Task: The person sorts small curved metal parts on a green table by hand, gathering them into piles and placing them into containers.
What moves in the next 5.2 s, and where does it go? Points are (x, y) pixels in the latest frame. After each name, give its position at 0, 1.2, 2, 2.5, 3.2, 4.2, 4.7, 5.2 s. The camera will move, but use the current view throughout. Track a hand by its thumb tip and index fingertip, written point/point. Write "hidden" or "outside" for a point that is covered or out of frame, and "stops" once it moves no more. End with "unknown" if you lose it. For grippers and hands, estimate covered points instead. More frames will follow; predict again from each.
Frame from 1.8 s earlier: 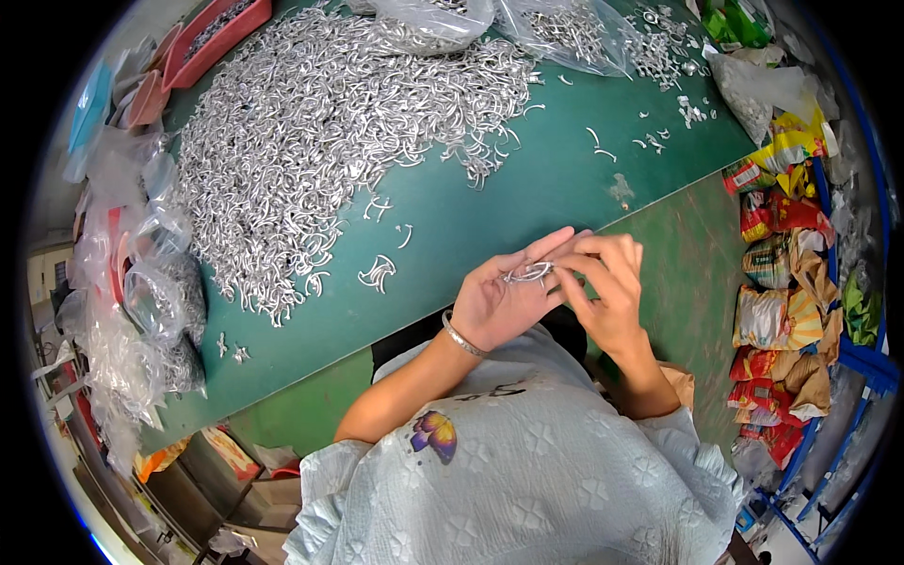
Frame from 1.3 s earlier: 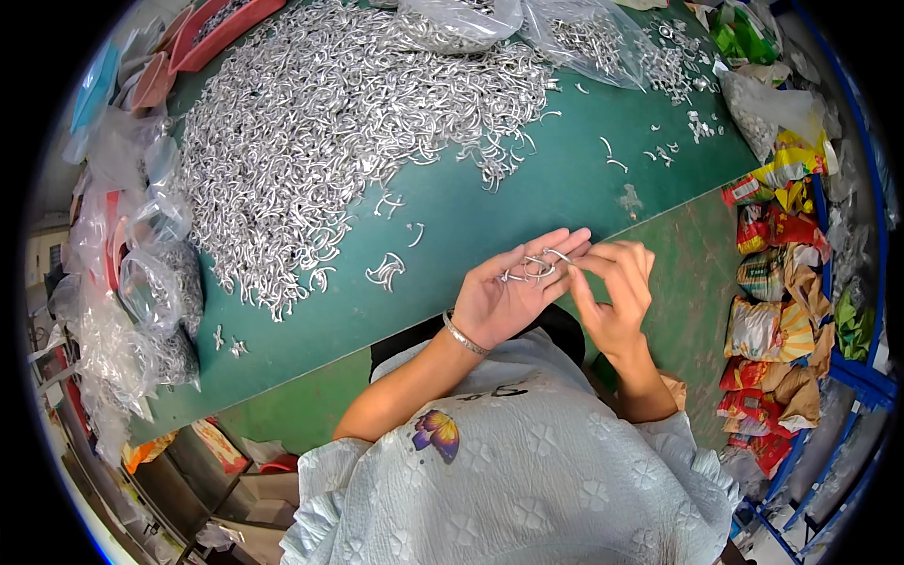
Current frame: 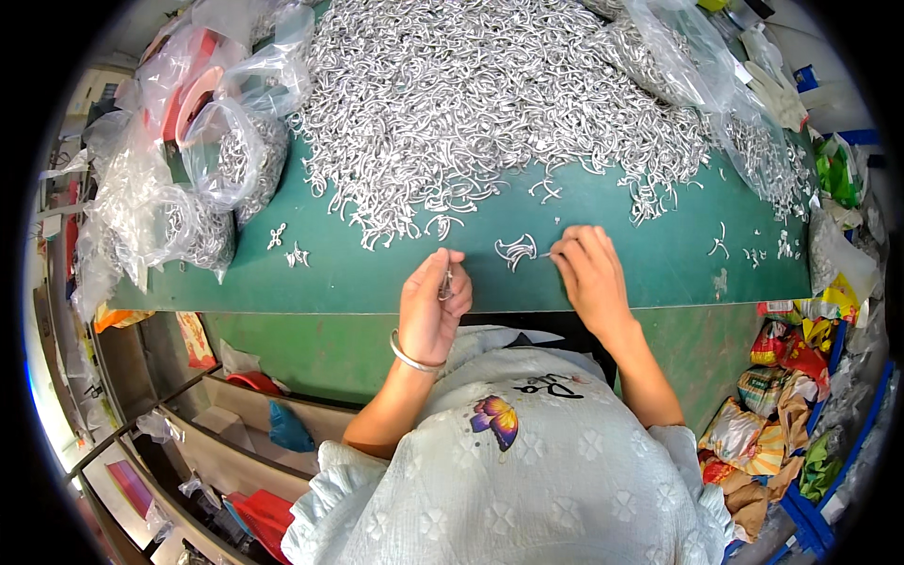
small bunch of curved metal parts: (446, 284) (467, 286) (449, 268) (438, 256) (415, 246) (298, 274) (263, 284) (258, 279)
small heap of curved metal parts: (516, 251) (701, 240) (699, 257) stops
left hand: (435, 257)/(460, 260) (443, 250)/(454, 271) (445, 232)/(446, 232) (406, 235)/(438, 216) (425, 248)/(429, 219) (328, 272)/(330, 248) (270, 275)/(259, 261) (272, 258)/(266, 236)
right hand: (554, 259)/(557, 244) (688, 239)/(708, 227) (560, 239)/(559, 220) (641, 206)/(645, 182) (561, 237)/(567, 206) (573, 236)/(572, 209) (353, 279)/(330, 250) (343, 236)/(331, 212)

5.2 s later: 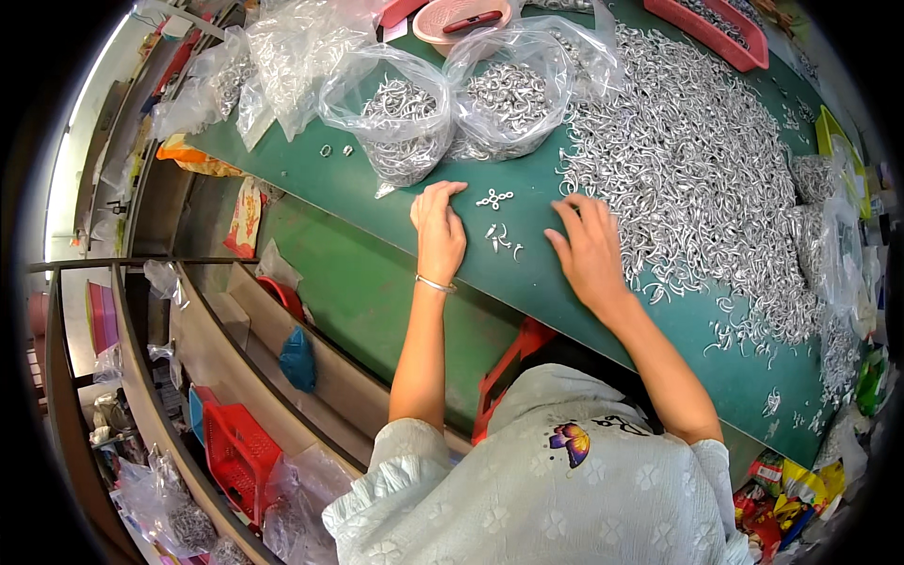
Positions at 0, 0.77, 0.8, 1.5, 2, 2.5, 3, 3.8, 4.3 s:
left hand: (448, 210)/(459, 186) (513, 250)/(510, 226) (510, 252)/(508, 229) (604, 282)/(606, 274) (626, 308)/(635, 303) (629, 319)/(638, 312) (633, 313)/(645, 301) (670, 309)/(677, 292) (648, 324)/(658, 316)
right hand: (548, 239)/(553, 212) (668, 313)/(662, 302) (672, 315)/(667, 304) (688, 295)/(690, 282) (685, 291)/(698, 263) (714, 309)/(721, 301) (696, 315)/(702, 306) (728, 330)/(731, 329) (691, 321)/(716, 294)

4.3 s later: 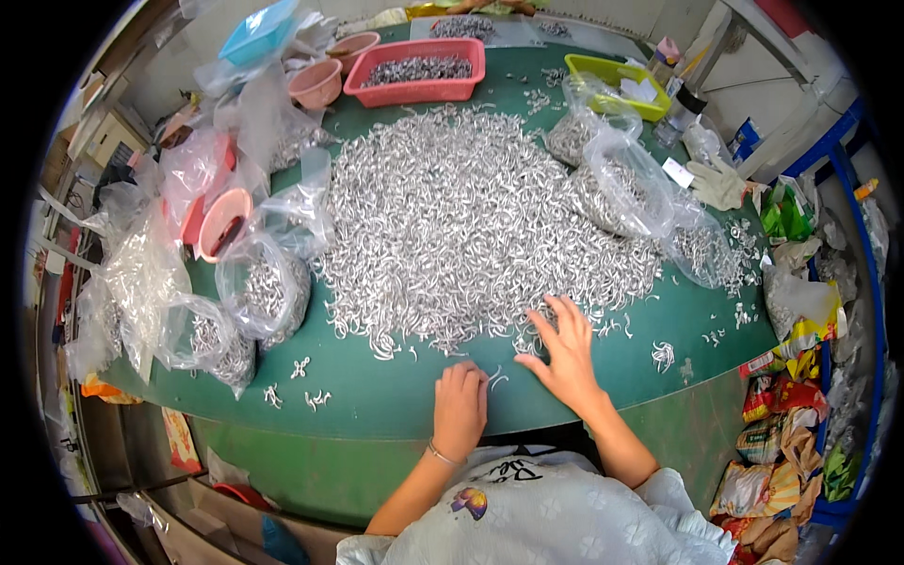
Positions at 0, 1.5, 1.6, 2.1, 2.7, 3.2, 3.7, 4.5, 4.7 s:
few curved metal parts: hidden (487, 376) (487, 378) (489, 384) (483, 391) (478, 396) stops
left hand: (482, 385)/(483, 375) (480, 389)/(485, 367) (482, 390)/(486, 370) (481, 398)/(489, 374) (483, 401)/(484, 386) (481, 406)/(482, 386) (513, 367)/(516, 356) (538, 393)/(541, 381) (552, 392)/(560, 384)
right hand: (519, 358)/(526, 322) (544, 366)/(548, 358) (542, 363)/(547, 356) (517, 354)/(517, 338) (523, 358)/(529, 344) (561, 370)/(566, 366) (564, 360)/(565, 354) (644, 364)/(651, 363) (605, 354)/(625, 328)

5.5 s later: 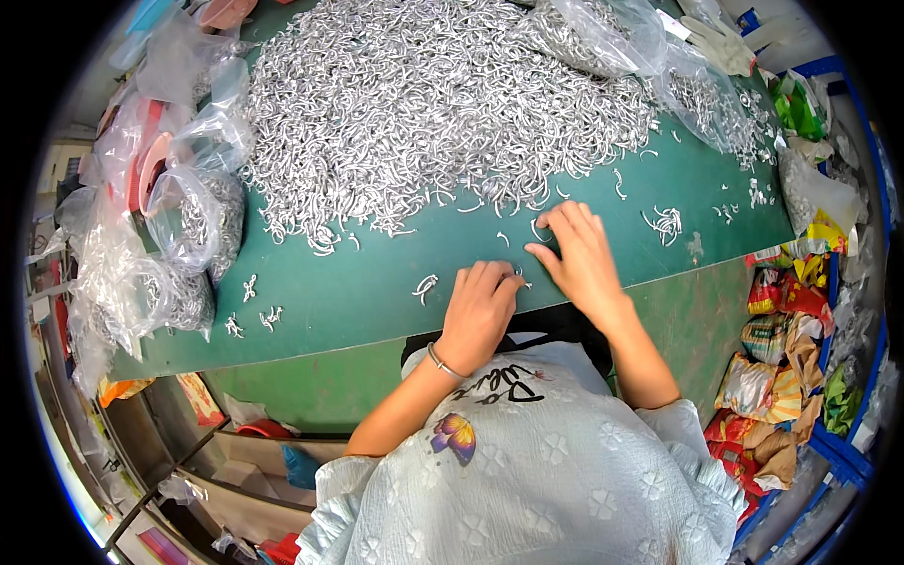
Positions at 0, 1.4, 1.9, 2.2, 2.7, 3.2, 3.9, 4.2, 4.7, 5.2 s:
left hand: (508, 297)/(522, 284) (506, 301)/(504, 271) (510, 303)/(509, 282) (519, 296)/(515, 277) (503, 306)/(503, 286) (493, 316)/(492, 301) (493, 304)/(493, 294) (500, 300)/(499, 288) (399, 266)/(388, 254) (242, 324)/(234, 316)
right hand: (539, 238)/(549, 229) (533, 273)/(521, 258) (559, 251)/(555, 242) (564, 243)/(560, 234) (553, 249)/(550, 240) (518, 263)/(512, 254) (516, 258)/(509, 252) (520, 256)/(515, 251) (527, 255)/(522, 252) (535, 262)/(530, 256)

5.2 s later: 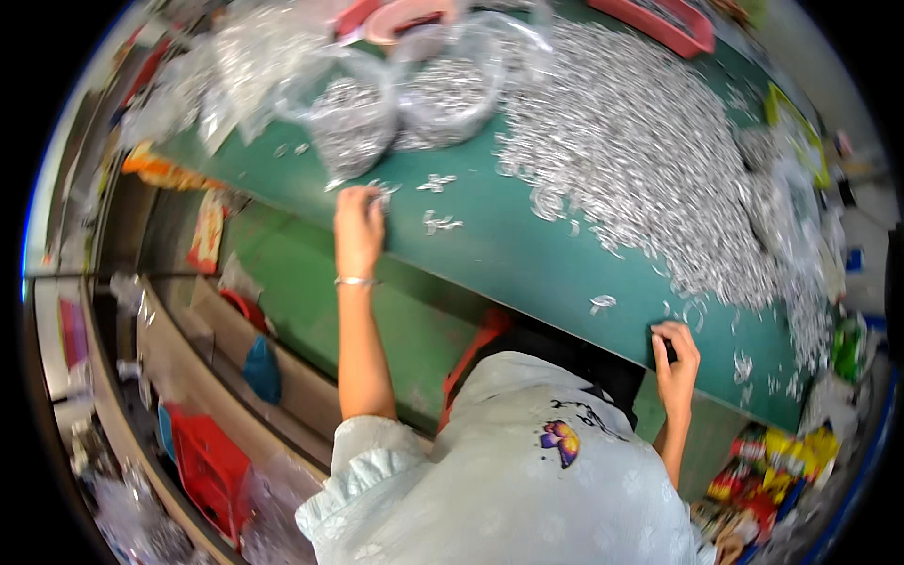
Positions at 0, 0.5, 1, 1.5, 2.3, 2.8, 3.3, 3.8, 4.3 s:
few curved metal parts: (603, 302) (605, 303) (575, 262) stops
left hand: (372, 205)/(371, 192) (589, 311)/(603, 296) (564, 268)/(574, 259) (607, 299)/(626, 287) (615, 240)/(633, 234) (627, 270)/(648, 256) (630, 325)/(639, 320) (624, 310)/(641, 296) (619, 300)/(633, 285)
right hand: (659, 337)/(658, 331) (650, 305)/(656, 294) (639, 293)/(665, 264) (642, 292)/(657, 267) (730, 253)/(726, 239) (669, 328)/(679, 305) (692, 296)/(703, 287) (664, 285)/(673, 283) (693, 295)/(699, 295)

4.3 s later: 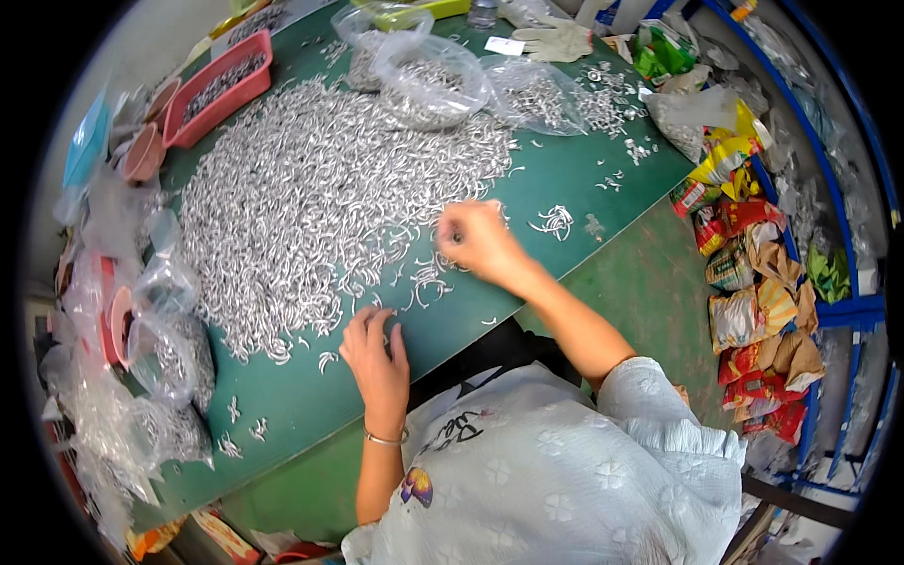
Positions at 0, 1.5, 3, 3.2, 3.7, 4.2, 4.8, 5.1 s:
left hand: (394, 330)/(386, 312) (374, 291)/(359, 255) (335, 225)/(312, 169) (329, 228)/(314, 176) (318, 236)/(311, 190) (312, 238)/(305, 200) (285, 238)/(278, 221) (266, 235)/(260, 223)
right hand: (445, 242)/(448, 235) (402, 281)/(369, 236) (605, 171)/(608, 167) (484, 210)/(474, 174) (416, 298)/(392, 254) (399, 300)/(374, 247) (423, 315)/(388, 268) (414, 292)/(393, 261)

